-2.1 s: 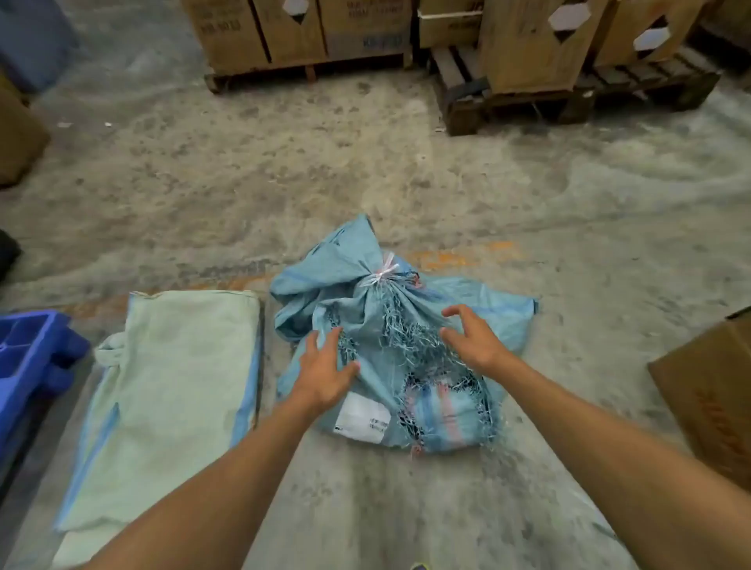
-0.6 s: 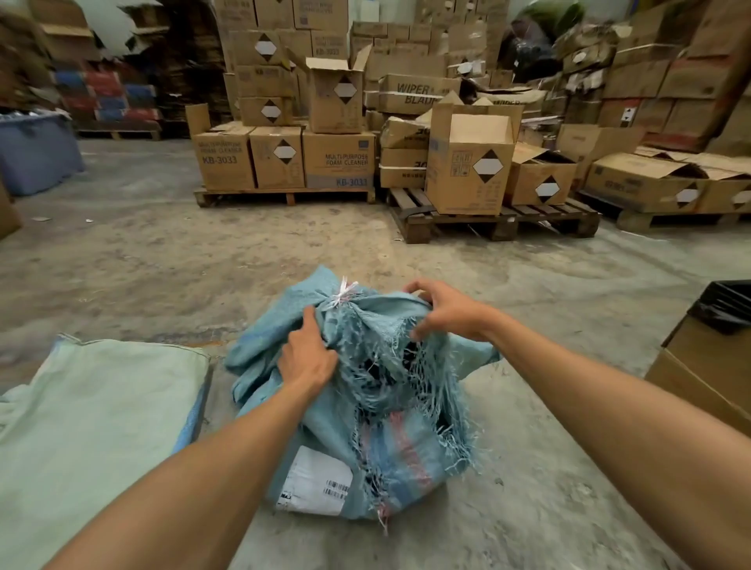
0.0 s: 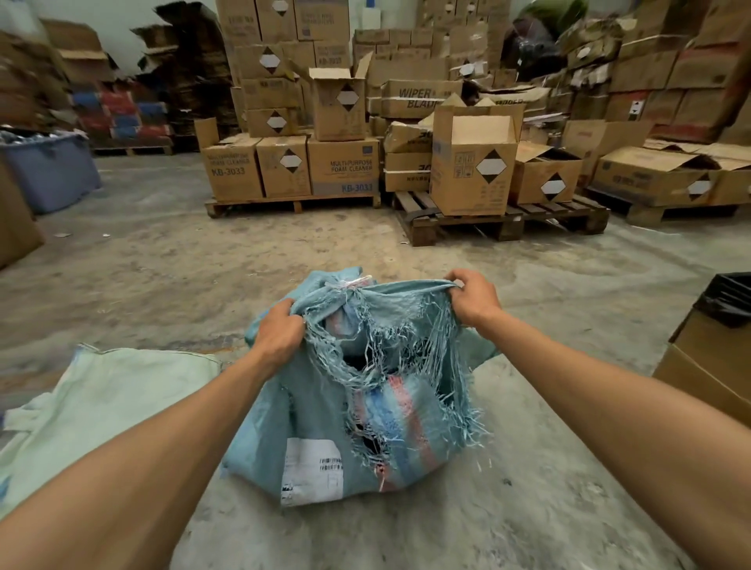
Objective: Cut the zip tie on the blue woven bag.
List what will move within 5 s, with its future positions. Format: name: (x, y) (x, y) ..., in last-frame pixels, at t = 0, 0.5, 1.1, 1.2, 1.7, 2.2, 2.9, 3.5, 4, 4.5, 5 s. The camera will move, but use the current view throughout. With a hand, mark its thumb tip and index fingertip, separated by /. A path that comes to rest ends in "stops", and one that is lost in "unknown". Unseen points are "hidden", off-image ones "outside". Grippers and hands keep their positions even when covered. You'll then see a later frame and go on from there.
blue woven bag: (358, 388) (359, 399) (368, 414) (368, 418) (374, 410) (373, 418) (364, 419) (384, 418) (377, 418) (367, 424) (363, 425)
yellow-handled scissors: outside outside outside outside outside outside (432, 455) (447, 392) (424, 359) (388, 352) (374, 366)
white zip tie: (358, 282) (358, 282) (358, 282) (358, 282) (358, 282) (358, 282) (358, 282) (396, 402) (364, 369) (340, 348) (337, 341)
left hand: (295, 327)/(311, 309) (336, 374)/(331, 343) (315, 404)/(349, 362) (314, 407)/(344, 365) (325, 475)/(347, 400) (332, 478)/(350, 407) (372, 383)/(370, 377) (378, 398)/(376, 392) (367, 366)/(357, 372) (342, 368)/(335, 353) (337, 353)/(327, 344)
right hand: (456, 286)/(440, 288) (464, 319)/(443, 319) (381, 380)/(372, 355) (381, 381)/(373, 353) outside/(357, 568) outside (463, 467)/(436, 449) (469, 399)/(457, 388) (443, 375)/(434, 365) (391, 370)/(383, 358) (368, 386)/(367, 387)

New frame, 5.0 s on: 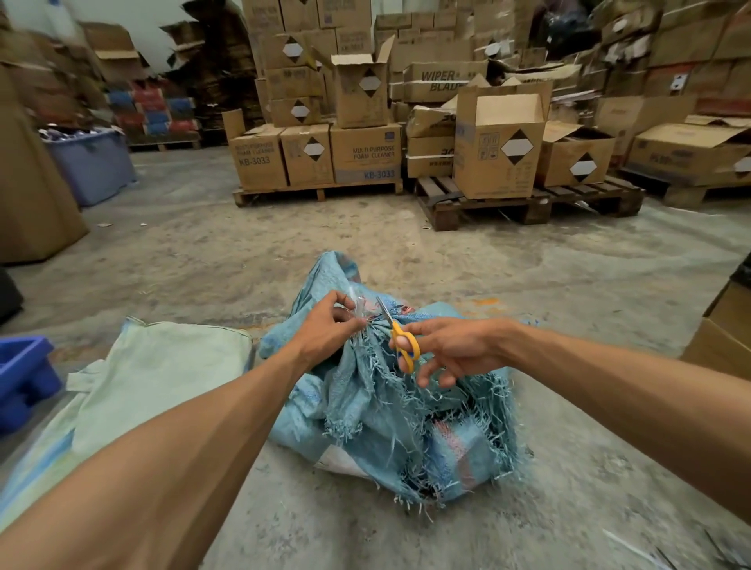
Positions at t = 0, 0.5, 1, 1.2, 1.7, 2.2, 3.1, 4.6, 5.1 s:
yellow-handled scissors: (398, 333) (390, 315) (395, 320) (390, 336) (401, 352) (400, 350) (414, 338) (414, 328) (412, 324)
white zip tie: (361, 311) (365, 307) (365, 301) (367, 315) (371, 296) (382, 300) (395, 294) stops
left hand: (362, 321)/(353, 312) (367, 311)/(359, 316) (364, 291)/(358, 303) (373, 308)/(370, 312) (379, 280)/(373, 294) (394, 288)/(390, 298) (403, 277)/(401, 295) (394, 272)/(391, 288) (400, 280)/(393, 296)
right hand: (392, 346)/(391, 349) (383, 330)/(383, 333) (394, 338)/(390, 339) (396, 357)/(390, 355) (399, 368)/(401, 359) (397, 365)/(403, 362) (409, 346)/(422, 356) (408, 344)/(424, 341) (405, 340)/(425, 337)

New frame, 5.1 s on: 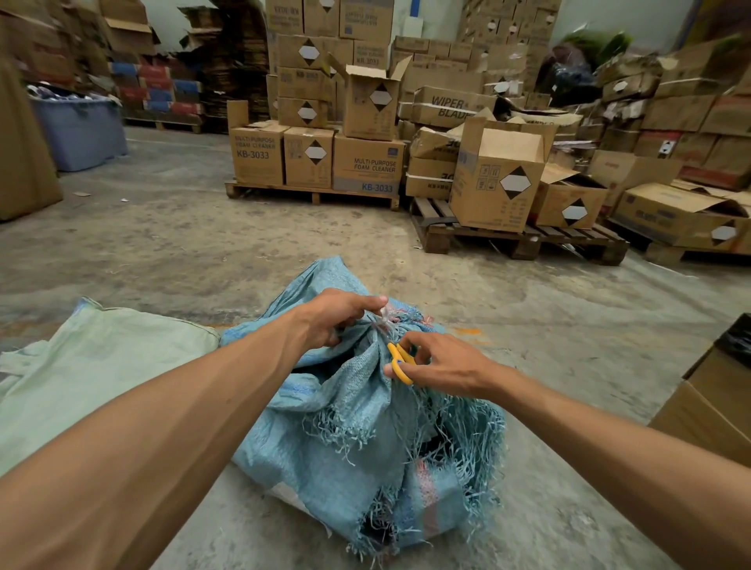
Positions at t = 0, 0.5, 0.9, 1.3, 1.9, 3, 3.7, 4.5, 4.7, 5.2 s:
yellow-handled scissors: (395, 353) (393, 349) (396, 355) (396, 352) (393, 361) outside outside stops
white zip tie: (386, 315) (384, 315) (383, 318) (389, 320) (388, 316) (394, 395) (388, 387) (409, 366) (457, 333) (564, 321)
left hand: (387, 301)/(378, 316) (389, 303)/(373, 315) (388, 306)/(373, 319) (395, 309)/(382, 322) (392, 301)/(383, 316) (395, 381)/(389, 399) (395, 376)/(389, 390) (378, 367)/(320, 371) (341, 352)/(305, 341) (380, 360)/(309, 346)
right hand: (384, 366)/(406, 366) (379, 360)/(398, 367) (385, 366)/(402, 374) (381, 362)/(407, 370) (382, 373)/(402, 382) outside (394, 392)/(404, 377) (405, 365)/(407, 363) (447, 339)/(447, 339) (564, 331)/(554, 328)

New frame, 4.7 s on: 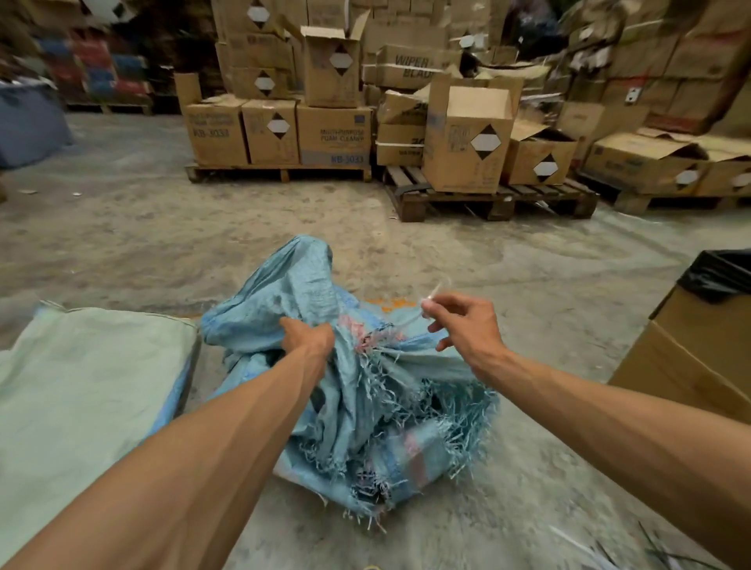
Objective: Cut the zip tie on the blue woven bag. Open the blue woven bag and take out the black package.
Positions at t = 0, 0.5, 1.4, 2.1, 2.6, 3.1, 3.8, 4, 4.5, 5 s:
blue woven bag: (352, 382) (355, 376) (362, 370) (362, 370) (362, 366) (369, 374) (367, 384) (372, 381) (353, 409) (380, 429)
white zip tie: (432, 296) (534, 273) outside outside outside hidden hidden hidden hidden hidden
left hand: (322, 328)/(284, 322) (361, 332)/(288, 325) (393, 401)/(334, 353) (390, 410)/(333, 358) (385, 410)/(331, 354) (390, 414)/(354, 356) (370, 379)/(386, 355) (365, 328)/(362, 369) (323, 304)/(316, 320) (320, 411)/(330, 393)
right hand: (424, 304)/(425, 304) (536, 284)/(527, 281) outside outside outside outside (386, 326)/(392, 304) (411, 296)/(419, 292) (431, 447)/(422, 463) (409, 337)/(397, 328)

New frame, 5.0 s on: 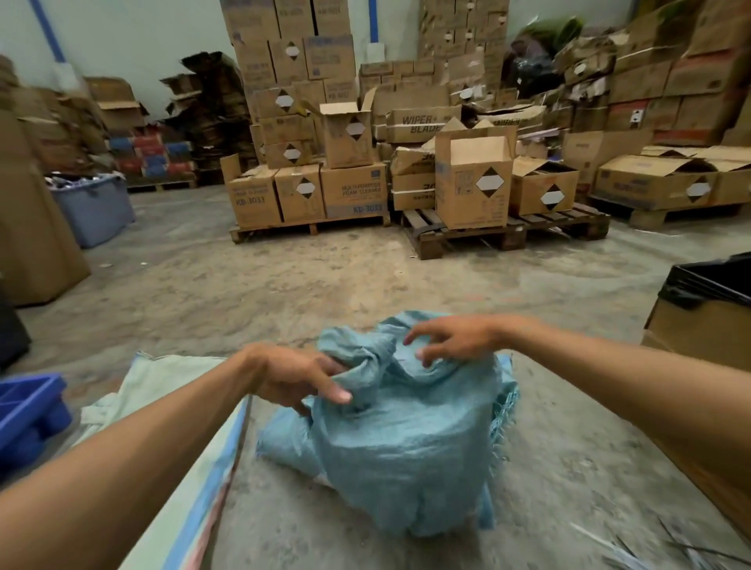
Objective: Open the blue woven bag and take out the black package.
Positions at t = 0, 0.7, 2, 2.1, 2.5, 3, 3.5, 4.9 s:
blue woven bag: (399, 423) (402, 447) (414, 416) (413, 429) (422, 435) (433, 425) (411, 409) (446, 368)
left hand: (354, 404)/(361, 398) (381, 452)/(372, 450) (369, 394)/(347, 347) (389, 407)/(373, 349) (352, 357)/(343, 350) (367, 312)/(364, 319) (329, 335)/(339, 308) (350, 230)/(350, 244)
right hand: (417, 354)/(408, 350) (465, 469)/(431, 371) (507, 352)/(495, 324) (477, 364)/(467, 323) (488, 459)/(452, 422) (435, 384)/(431, 326) (480, 311)/(464, 312) (486, 292)/(490, 280)

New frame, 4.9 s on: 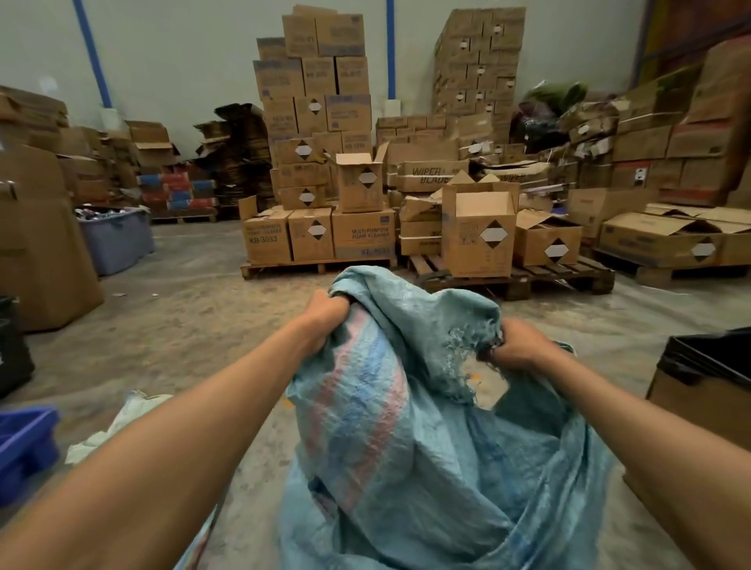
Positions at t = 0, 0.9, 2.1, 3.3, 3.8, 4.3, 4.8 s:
blue woven bag: (434, 435) (424, 452) (391, 481) (399, 498) (411, 402) (424, 388) (447, 446)
left hand: (346, 289)/(347, 301) (397, 439)/(340, 380) (361, 393)/(353, 388) (307, 409)/(320, 419) (350, 304)/(365, 309) (373, 306)/(357, 316) (400, 334)/(415, 350)
right hand: (478, 356)/(482, 344) (484, 300)/(478, 297) (451, 388)/(434, 386) (474, 433)/(445, 405) (489, 302)/(477, 297) (503, 281)/(492, 277) (513, 382)/(516, 347)

